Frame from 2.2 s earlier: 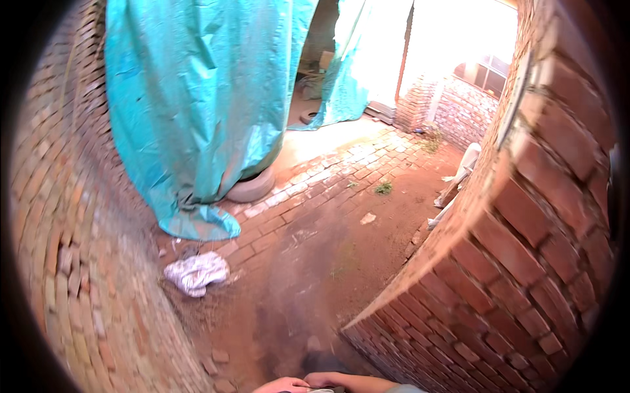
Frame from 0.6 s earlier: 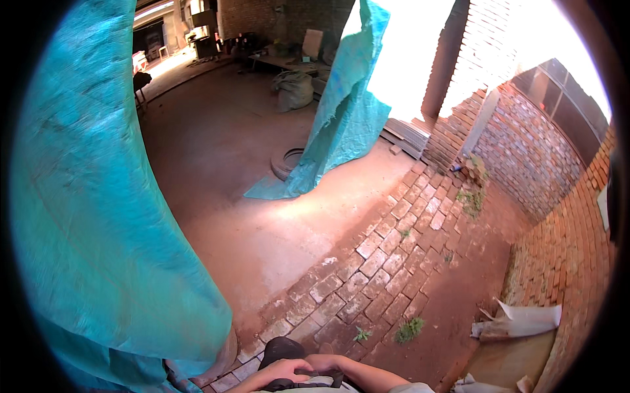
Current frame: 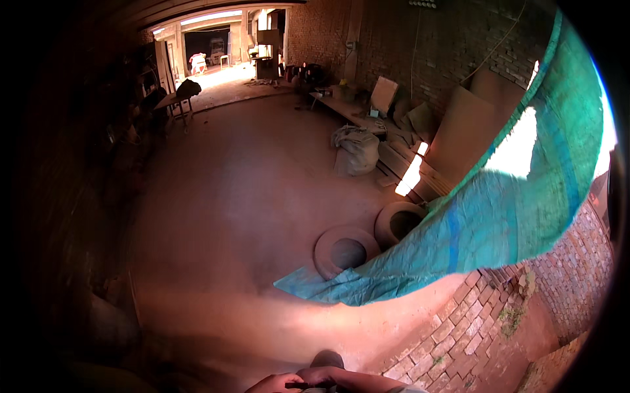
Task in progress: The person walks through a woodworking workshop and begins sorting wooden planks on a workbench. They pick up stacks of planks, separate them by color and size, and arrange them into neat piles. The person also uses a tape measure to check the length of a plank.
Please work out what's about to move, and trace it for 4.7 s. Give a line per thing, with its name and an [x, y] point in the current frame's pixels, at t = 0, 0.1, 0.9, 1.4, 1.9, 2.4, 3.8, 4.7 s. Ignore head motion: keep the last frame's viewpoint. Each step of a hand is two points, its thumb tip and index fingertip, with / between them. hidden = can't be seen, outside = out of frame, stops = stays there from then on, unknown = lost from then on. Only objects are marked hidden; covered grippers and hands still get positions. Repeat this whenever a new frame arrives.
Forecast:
left hand: [294, 391]/[296, 381] [283, 342]/[285, 337] [255, 174]/[259, 183] [242, 127]/[244, 136] [245, 106]/[247, 113] [215, 109]/[212, 112] [219, 91]/[218, 93] [217, 78]/[217, 80]
right hand: [293, 387]/[292, 387] [279, 343]/[277, 346] [263, 193]/[262, 200] [246, 126]/[242, 132] [247, 107]/[246, 111] [251, 94]/[251, 97] [238, 81]/[238, 82] [232, 72]/[232, 73]

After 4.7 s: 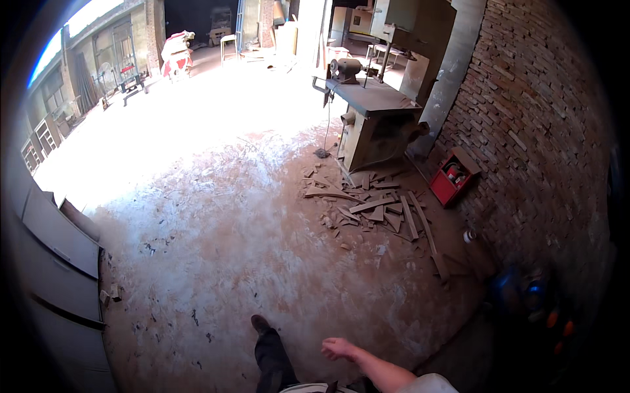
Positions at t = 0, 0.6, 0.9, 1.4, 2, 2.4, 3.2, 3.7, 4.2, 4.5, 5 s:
left hand: outside [190, 199]/[188, 203] [216, 205]/[215, 210] [217, 126]/[215, 129] [250, 111]/[250, 115] [257, 98]/[255, 101] [320, 83]/[319, 85] [357, 77]/[357, 78] [375, 79]/[374, 80] [393, 78]/[392, 80] [409, 81]/[406, 82]
right hand: [323, 344]/[321, 345] [315, 230]/[313, 240] [291, 156]/[290, 163] [288, 115]/[287, 119] [297, 89]/[297, 92] [314, 93]/[313, 96] [355, 88]/[353, 90] [371, 94]/[370, 96] [410, 89]/[408, 90] [414, 92]/[414, 94] [434, 93]/[434, 94]

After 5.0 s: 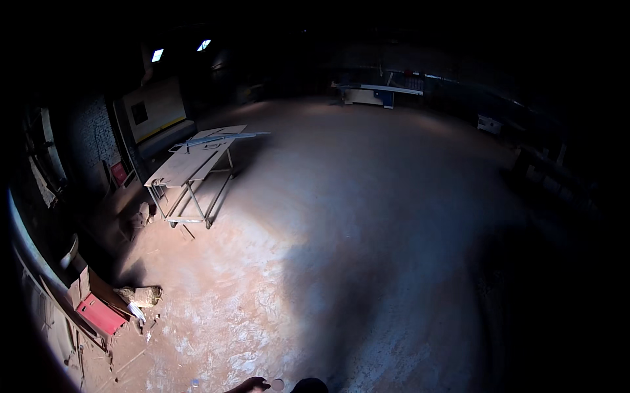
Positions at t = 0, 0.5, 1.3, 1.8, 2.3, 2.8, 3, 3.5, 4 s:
left hand: [273, 386]/[266, 382] [344, 294]/[343, 295] [418, 215]/[417, 219] [447, 176]/[446, 177] [478, 178]/[477, 180] [508, 174]/[508, 175] [519, 174]/[518, 176] [541, 190]/[540, 192] [565, 200]/[564, 202]
right hand: outside [442, 347]/[437, 350] [487, 227]/[484, 230] [493, 209]/[490, 211] [514, 195]/[512, 197] [522, 209]/[519, 210] [535, 203]/[532, 204] [558, 210]/[556, 210] [575, 224]/[573, 223]

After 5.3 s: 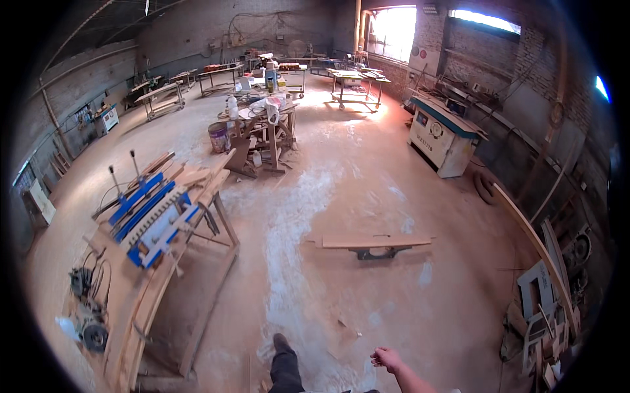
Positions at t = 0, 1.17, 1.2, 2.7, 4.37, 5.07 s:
left hand: outside [292, 149]/[291, 152] [293, 145]/[292, 148] [306, 101]/[304, 103] [303, 82]/[302, 84] [312, 76]/[312, 77]
right hand: [376, 352]/[372, 355] [342, 177]/[340, 182] [341, 176]/[339, 181] [345, 111]/[344, 113] [328, 75]/[328, 77] [328, 70]/[329, 72]

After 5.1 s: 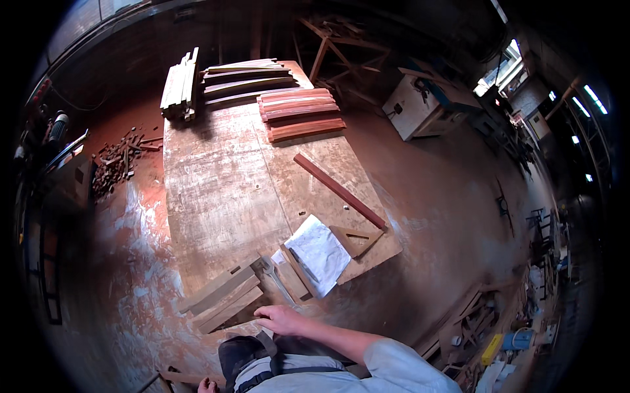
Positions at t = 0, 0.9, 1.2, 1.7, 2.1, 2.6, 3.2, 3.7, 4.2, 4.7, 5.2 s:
stack of reddish wooden planks: [300, 114] [300, 114] [300, 114] [300, 114] [300, 114] [297, 113] [288, 117] [237, 147] [217, 161] stops
left hand: [213, 383]/[211, 379] [124, 286]/[124, 277] [132, 247]/[136, 238] [196, 174]/[203, 168] [257, 111]/[260, 107] [271, 114]/[272, 113] [259, 123]/[258, 124] [199, 163]/[199, 158] [181, 175]/[182, 173] [172, 179]/[175, 181] [174, 180]/[178, 179]
right hand: [257, 321]/[255, 315] [163, 292]/[168, 290] [180, 274]/[185, 271] [206, 266]/[209, 264] [243, 186]/[247, 188] [278, 143]/[291, 157] [279, 148]/[284, 163] [220, 196]/[232, 206] [201, 222]/[217, 225] [199, 236]/[212, 234] [202, 232]/[215, 236]

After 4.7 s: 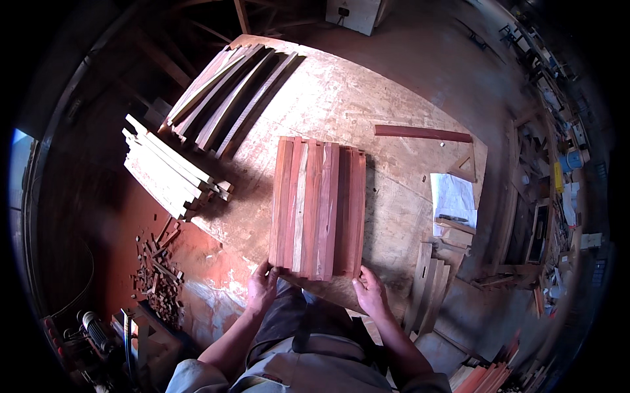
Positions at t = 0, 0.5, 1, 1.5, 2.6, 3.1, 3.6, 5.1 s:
stack of reddish wooden planks: [318, 208] [319, 208] [319, 208] [319, 207] [318, 206] [319, 205] [320, 180] [340, 90]
left hand: [276, 267]/[278, 263] [280, 264]/[278, 259] [283, 263]/[278, 260] [284, 262]/[278, 258] [286, 262]/[278, 259] [284, 260]/[276, 256] [285, 234]/[276, 233] [324, 142]/[325, 116]
right hand: [355, 279]/[362, 266] [354, 274]/[362, 264] [350, 272]/[362, 261] [350, 269]/[362, 260] [352, 265]/[361, 258] [350, 265]/[358, 260] [349, 234]/[356, 235] [332, 256]/[332, 248]

